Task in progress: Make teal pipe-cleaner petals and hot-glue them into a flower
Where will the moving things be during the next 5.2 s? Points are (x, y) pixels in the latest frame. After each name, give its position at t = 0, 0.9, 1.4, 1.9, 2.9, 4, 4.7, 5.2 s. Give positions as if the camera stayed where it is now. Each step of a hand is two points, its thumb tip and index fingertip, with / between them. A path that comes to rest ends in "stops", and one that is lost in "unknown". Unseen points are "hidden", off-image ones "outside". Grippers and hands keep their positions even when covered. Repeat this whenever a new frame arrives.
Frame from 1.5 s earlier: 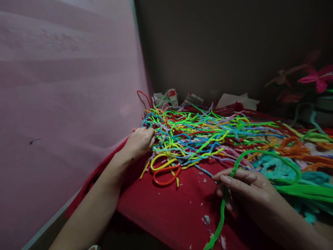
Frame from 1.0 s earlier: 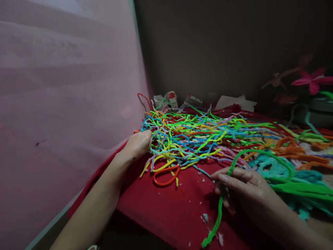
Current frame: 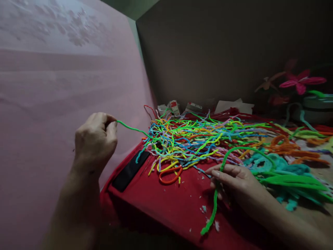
green pipe cleaner: (224, 161) (220, 164) (223, 169) (219, 151) (217, 163) (216, 164) (224, 172) (222, 177)
green pipe cleaner: (136, 130) (214, 212) (214, 191) (205, 147) (219, 165) (221, 164) (223, 163) (215, 160)
left hand: (113, 123)/(116, 122) (209, 215)/(216, 216) (214, 167)/(214, 177) (206, 151)/(211, 144) (216, 167)/(211, 159) (215, 167)/(216, 166) (216, 172)/(223, 167) (216, 174)/(218, 167)
right hand: (210, 170)/(208, 178) (212, 176)/(203, 176) (210, 185)/(205, 187) (218, 162)/(212, 169) (219, 169)/(219, 167) (218, 161)/(215, 173) (218, 162)/(223, 183) (216, 170)/(213, 168)

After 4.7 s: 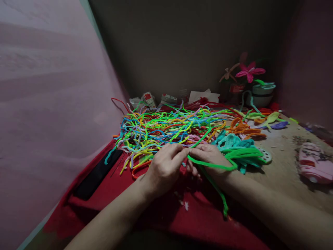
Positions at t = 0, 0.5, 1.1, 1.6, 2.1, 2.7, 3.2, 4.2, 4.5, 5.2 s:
green pipe cleaner: (190, 158) (189, 162) (207, 157) (204, 167) (206, 151) (198, 166) (193, 169) (197, 156) (186, 154) (174, 160)
green pipe cleaner: (190, 149) (183, 147) (189, 142) (180, 160) (193, 139) (180, 154) (174, 153) (183, 144) (180, 150) (172, 161)
left hand: (184, 159)/(190, 153) (184, 160)/(186, 154) (169, 146)/(172, 145) (144, 129)/(140, 136) (175, 145)/(178, 137) (183, 147)/(183, 152) (151, 124)/(149, 126) (177, 140)/(179, 140) (176, 137)/(174, 145) (157, 127)/(151, 132)
right hand: (185, 149)/(189, 168) (183, 157)/(181, 156) (191, 143)/(198, 155) (183, 158)/(187, 165) (194, 141)/(197, 148) (182, 161)/(185, 166) (180, 159)/(180, 164) (187, 148)/(189, 155) (181, 159)/(183, 163) (177, 173)/(177, 179)

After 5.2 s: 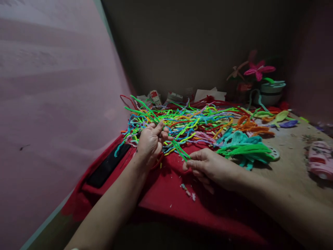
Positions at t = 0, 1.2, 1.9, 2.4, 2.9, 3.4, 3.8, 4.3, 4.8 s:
green pipe cleaner: (182, 153) (177, 147) (184, 147) (190, 146) (189, 143) (193, 142) (194, 142) (195, 146) (194, 150)
green pipe cleaner: (180, 153) (176, 149) (181, 147) (187, 145) (187, 142) (191, 140) (191, 139) (194, 145) (193, 149)
left hand: (165, 122)/(160, 126) (165, 126)/(164, 127) (180, 132)/(177, 141) (189, 139)/(184, 145) (177, 129)/(175, 137) (176, 130)/(175, 132) (191, 138)/(187, 150) (187, 147)/(195, 146) (187, 153)/(189, 154)
right hand: (185, 165)/(185, 170) (198, 135)/(190, 141) (185, 152)/(187, 158) (185, 147)/(189, 155) (190, 145)/(190, 149) (195, 143)/(191, 146) (194, 146)/(192, 149) (195, 148)/(194, 152) (195, 151)/(195, 156)

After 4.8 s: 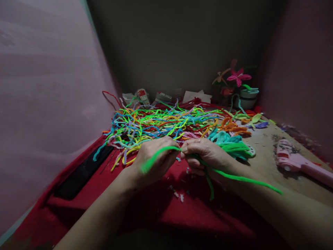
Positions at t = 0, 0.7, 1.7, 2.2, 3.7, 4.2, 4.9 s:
green pipe cleaner: (183, 150) (182, 145) (179, 146) (177, 146) (175, 149) (184, 165) (191, 169)
green pipe cleaner: (182, 149) (180, 144) (177, 145) (174, 144) (174, 148) (183, 163) (189, 168)
left hand: (176, 154)/(178, 155) (174, 145)/(171, 151) (180, 147)/(173, 152) (169, 139)/(163, 147) (174, 145)/(166, 152) (176, 154)/(174, 160) (174, 144)/(173, 149)
right hand: (184, 152)/(183, 157) (184, 146)/(184, 155) (181, 151)/(184, 161) (177, 154)/(187, 165) (176, 152)/(175, 160) (178, 149)/(175, 148) (176, 152)/(178, 165)

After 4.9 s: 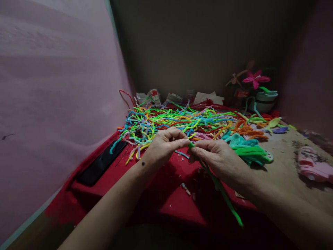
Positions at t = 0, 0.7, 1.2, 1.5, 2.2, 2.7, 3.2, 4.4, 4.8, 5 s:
green pipe cleaner: (206, 167) (206, 170) (200, 165) (203, 166) (202, 161) (203, 156) (198, 149) (185, 139) (188, 140) (190, 142)
green pipe cleaner: (203, 166) (202, 170) (198, 164) (200, 164) (199, 161) (200, 156) (196, 149) (184, 140) (186, 142) (188, 144)
left hand: (190, 142)/(188, 146) (191, 137)/(190, 141) (187, 132)/(185, 136) (186, 135)/(183, 140) (185, 142)/(181, 148) (192, 135)/(195, 142) (194, 137)/(191, 150) (189, 133)/(185, 143) (186, 132)/(180, 142) (187, 140)/(186, 127)
right hand: (191, 150)/(193, 162) (188, 151)/(190, 156) (187, 157)/(187, 164) (189, 158)/(190, 163) (190, 158)/(194, 167) (192, 151)/(198, 163) (190, 152)/(195, 164) (193, 150)/(194, 157) (194, 150)/(195, 157) (196, 151)/(197, 157)

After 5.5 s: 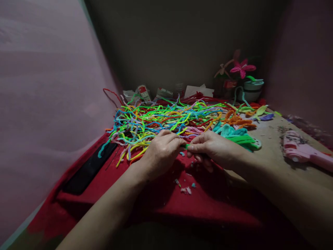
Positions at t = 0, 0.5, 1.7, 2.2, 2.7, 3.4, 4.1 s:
green pipe cleaner: (183, 145) (182, 139) (179, 140) (185, 144) (183, 148) (166, 128) (168, 129)
green pipe cleaner: (182, 146) (180, 139) (178, 141) (184, 145) (182, 149) (165, 130) (166, 131)
left hand: (184, 148)/(186, 148) (179, 143)/(180, 144) (180, 141)/(181, 144) (182, 146)/(183, 149) (178, 147)/(180, 151) (180, 134)/(177, 147) (179, 133)/(173, 146)
right hand: (188, 151)/(191, 158) (194, 124)/(193, 139) (185, 145)/(188, 155) (187, 144)/(195, 148) (187, 148)/(194, 160) (184, 145)/(184, 153) (180, 151)/(188, 162)

